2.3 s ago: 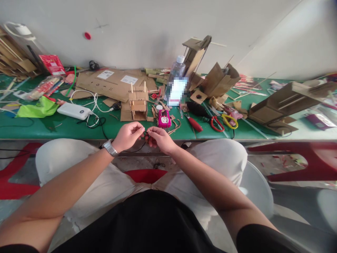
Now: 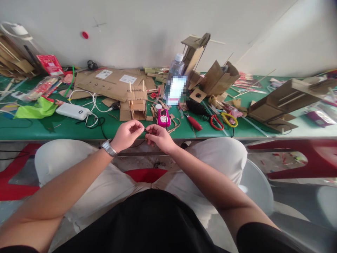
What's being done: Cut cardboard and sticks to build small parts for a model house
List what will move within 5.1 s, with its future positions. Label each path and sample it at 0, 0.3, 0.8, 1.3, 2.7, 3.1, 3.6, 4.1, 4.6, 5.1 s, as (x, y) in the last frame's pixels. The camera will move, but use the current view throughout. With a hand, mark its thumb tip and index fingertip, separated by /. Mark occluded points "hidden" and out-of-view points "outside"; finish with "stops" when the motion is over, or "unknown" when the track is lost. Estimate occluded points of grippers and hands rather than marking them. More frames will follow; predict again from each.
small cardboard piece with a hole: (150, 138) (149, 138) (150, 139) (150, 138) (152, 130) (152, 131) (154, 124) (157, 124) stops
left hand: (145, 128)/(143, 129) (144, 128)/(142, 128) (143, 125)/(141, 127) (141, 128)/(142, 125) (148, 129)/(146, 126) (148, 130)/(148, 125) (146, 130)/(146, 127) (144, 131)/(145, 127) stops
right hand: (145, 135)/(146, 131) (143, 136)/(145, 131) (144, 133)/(146, 132) (145, 132)/(147, 132) (146, 135)/(147, 126) (146, 136)/(146, 127) (152, 131)/(154, 117) (155, 129)/(157, 116) (156, 128)/(158, 117) (155, 129)/(158, 121)

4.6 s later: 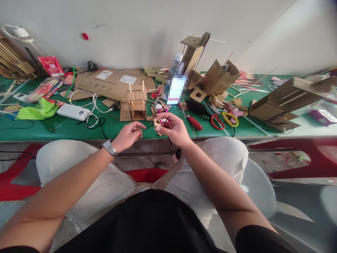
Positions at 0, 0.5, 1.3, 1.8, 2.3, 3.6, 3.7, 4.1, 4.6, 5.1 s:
small cardboard piece with a hole: (157, 123) (157, 124) (148, 132) stops
left hand: (144, 132)/(144, 129) (144, 132)/(145, 130) (147, 134)/(151, 132) (148, 136)/(151, 131) (148, 137)/(149, 133) (148, 131)/(145, 135) (148, 131)/(145, 134) (149, 132)/(146, 133) (150, 133)/(146, 135) (148, 135)/(144, 137)
right hand: (155, 128)/(157, 117) (155, 130)/(158, 121) (146, 140)/(148, 129) (150, 133)/(150, 132) (151, 133)/(152, 132) (148, 132)/(148, 130) (148, 131)/(148, 130) (149, 131)/(148, 132) (151, 132)/(150, 133) (148, 133)/(146, 132)

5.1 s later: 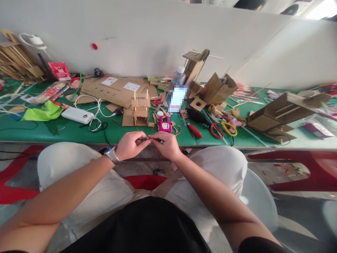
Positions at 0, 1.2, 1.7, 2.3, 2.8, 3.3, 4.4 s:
left hand: (150, 141)/(145, 142) (147, 136)/(142, 141) (148, 137)/(144, 142) (148, 136)/(144, 140) (150, 135)/(144, 138) (148, 134)/(141, 138) (145, 137)/(143, 140)

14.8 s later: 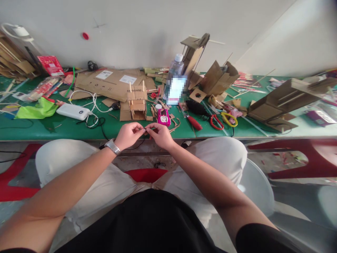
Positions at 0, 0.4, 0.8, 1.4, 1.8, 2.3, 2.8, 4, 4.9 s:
right hand: (146, 129)/(145, 129) (146, 130)/(146, 129) (145, 131)/(146, 130) (147, 129)/(147, 129) (146, 129)/(147, 130) (144, 132)/(145, 128) (144, 132)/(145, 129) (145, 131)/(146, 127) (149, 130)/(150, 124)

